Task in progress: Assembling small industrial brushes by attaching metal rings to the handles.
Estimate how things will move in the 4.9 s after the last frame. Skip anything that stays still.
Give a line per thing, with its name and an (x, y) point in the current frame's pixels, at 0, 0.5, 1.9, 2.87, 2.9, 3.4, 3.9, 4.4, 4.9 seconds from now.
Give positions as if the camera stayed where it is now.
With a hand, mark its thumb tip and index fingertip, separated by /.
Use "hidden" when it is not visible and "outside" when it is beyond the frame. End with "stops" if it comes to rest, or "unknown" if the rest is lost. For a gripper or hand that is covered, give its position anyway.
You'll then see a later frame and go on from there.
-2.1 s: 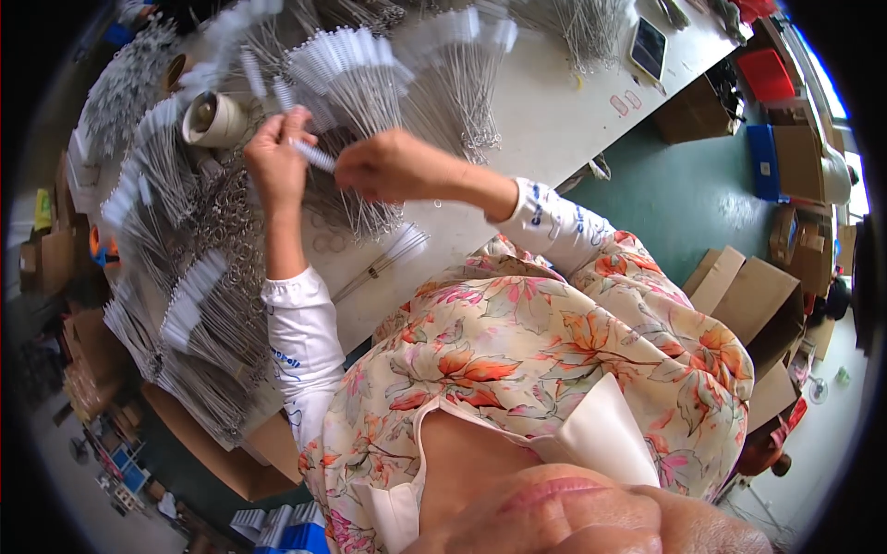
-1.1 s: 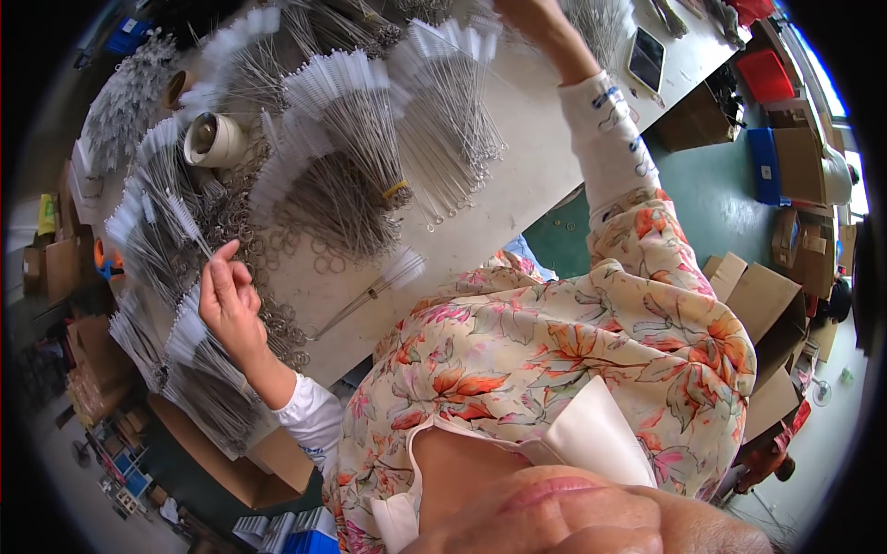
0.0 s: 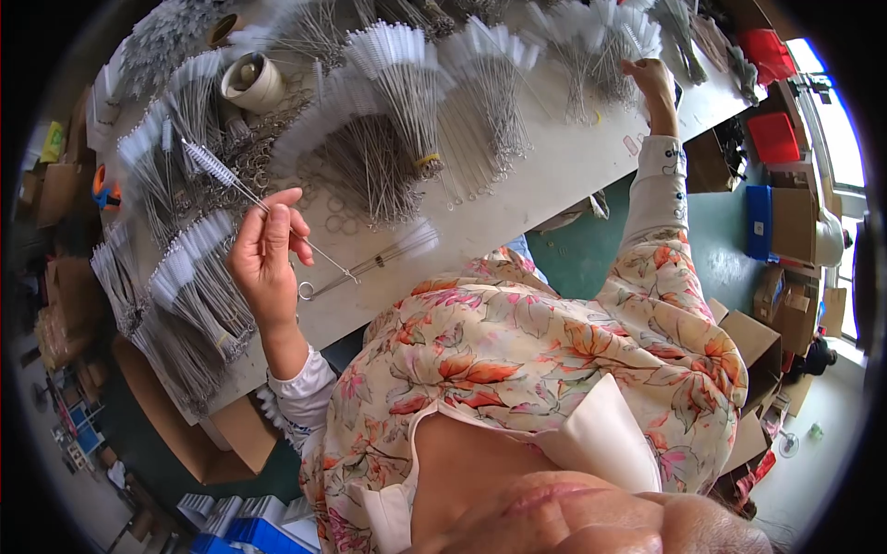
large white-bristled wire brush: (261, 206) (271, 207) (248, 250) hidden hidden hidden hidden hidden hidden
bunch of white wire brushes: hidden hidden hidden (365, 76) (343, 94) (299, 268) (258, 219) (272, 263) (344, 294)
left hand: (278, 206)/(297, 193) (291, 210)/(306, 201) (259, 245)/(273, 232) (330, 167)/(324, 142) (334, 159)/(321, 133) (288, 234)/(268, 224) (212, 300)/(130, 296) (210, 314)/(182, 305) (339, 351)/(290, 238)
right hand: (622, 61)/(632, 70) (591, 44)/(601, 45) (649, 58)/(654, 61) (312, 82)/(295, 98) (279, 115)/(267, 133) (279, 155)/(261, 178) (258, 228)/(260, 237) (275, 263)/(275, 264) (320, 300)/(325, 311)

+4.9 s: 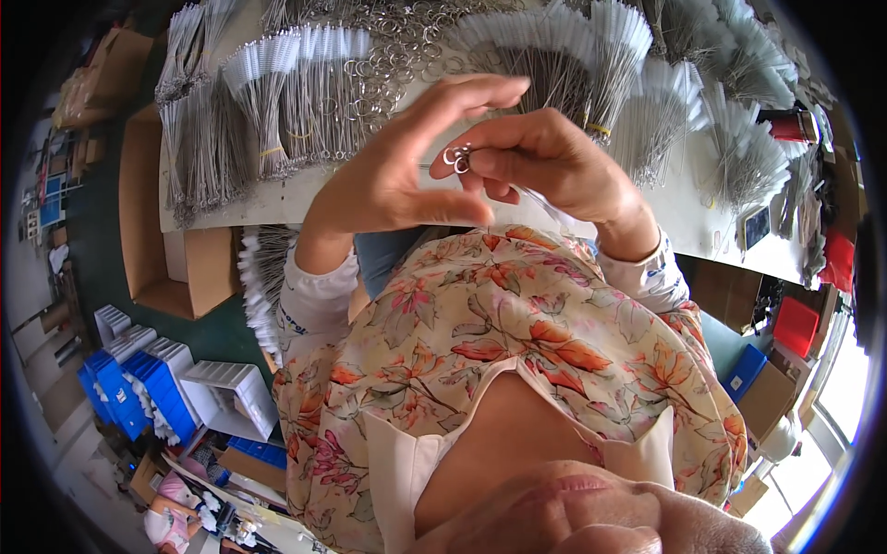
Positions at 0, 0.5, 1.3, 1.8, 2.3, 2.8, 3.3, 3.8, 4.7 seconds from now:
bunch of white wire brushes: (506, 177) (521, 181) (567, 204) (547, 187) (466, 166) (522, 161) (529, 163) (516, 145) (419, 84)
metal ring with thin brushes: (494, 178) (494, 178) (494, 178) (494, 178) (424, 135) (422, 167) (417, 159) (397, 140) (367, 42)
left hand: (484, 226)/(509, 88) (500, 174)/(501, 151) (405, 157)/(394, 164) (430, 155)/(413, 166) (455, 179)/(450, 183) (400, 143)/(433, 146) (398, 145)/(427, 126) (368, 135)/(398, 98) (334, 38)/outside
right hand: (478, 165)/(464, 181) (512, 168)/(505, 190) (526, 200)/(520, 195) (498, 180)/(494, 173) (432, 146)/(431, 147) (477, 184)/(481, 173) (480, 181)/(488, 172) (462, 164)/(467, 155) (396, 40)/(375, 43)

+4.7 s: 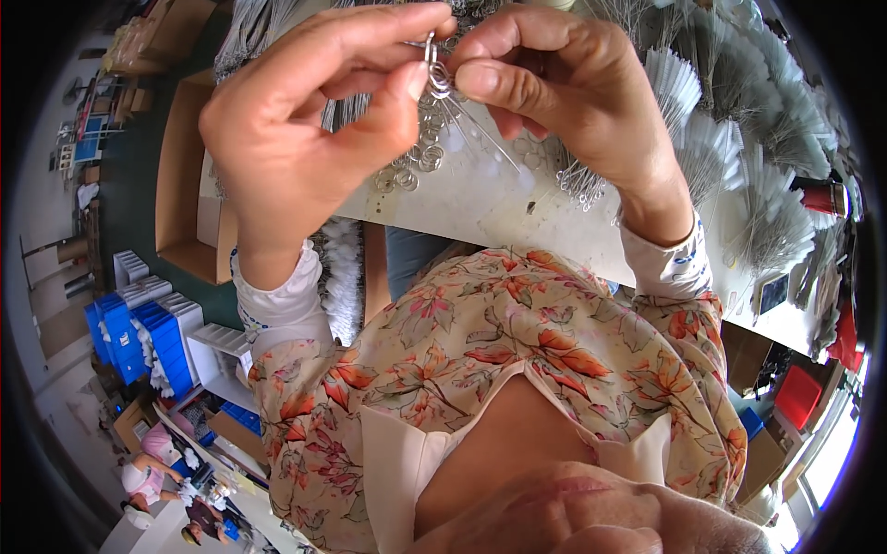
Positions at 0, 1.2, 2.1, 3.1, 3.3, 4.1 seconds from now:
bunch of white wire brushes: (478, 127) (510, 127) (425, 84) (318, 225) (328, 213) (346, 202)
metal ring with thin brushes: (435, 69) (453, 84) (430, 46) hidden hidden hidden
left hand: (408, 67)/(424, 6) (439, 56)/(446, 31) (380, 10)/(424, 11) (311, 223)/(311, 223) (321, 199)/(319, 192) (332, 195)/(327, 190)
right hand: (465, 85)/(445, 80) (491, 103)/(463, 107) (453, 75)/(448, 69) (458, 235)/(455, 232) (459, 231)/(458, 228) (465, 228)/(463, 225)

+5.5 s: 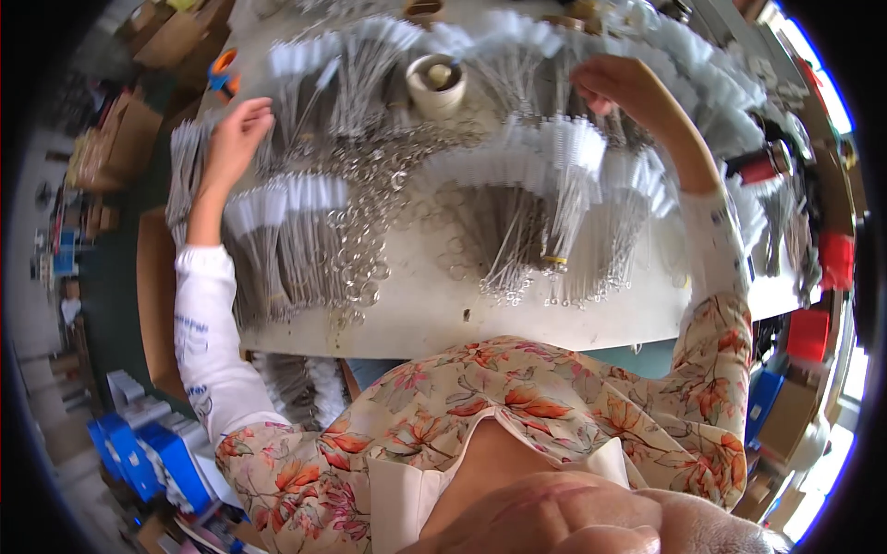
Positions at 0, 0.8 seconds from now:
thin white wire brush: (302, 114) (374, 48)
left hand: (265, 117)/(266, 103) (378, 69)/(365, 69)
right hand: (582, 75)/(574, 82) (537, 32)/(545, 33)

